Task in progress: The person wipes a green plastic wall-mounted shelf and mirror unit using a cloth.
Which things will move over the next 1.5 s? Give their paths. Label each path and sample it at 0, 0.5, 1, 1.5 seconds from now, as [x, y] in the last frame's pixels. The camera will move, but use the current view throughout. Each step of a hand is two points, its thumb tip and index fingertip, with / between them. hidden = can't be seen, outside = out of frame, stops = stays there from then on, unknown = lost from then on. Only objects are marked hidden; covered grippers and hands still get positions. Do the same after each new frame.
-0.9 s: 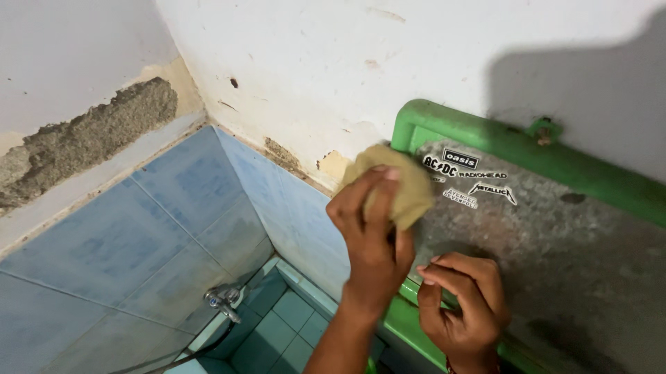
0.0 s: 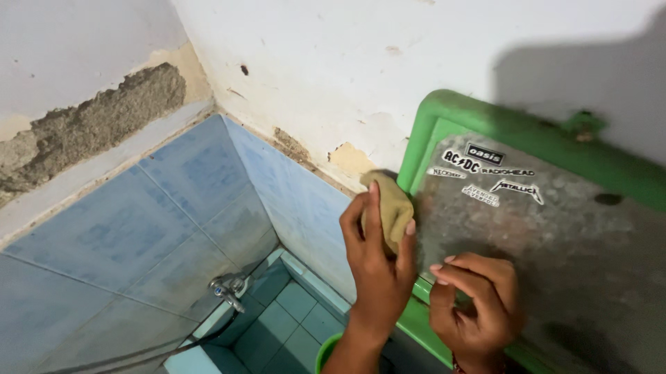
olive-yellow cloth: [388, 208] [394, 206] [388, 223] [382, 238]
left hand: [409, 225]/[374, 187] [410, 225]/[399, 192] [410, 238]/[385, 204] [404, 255]/[371, 220]

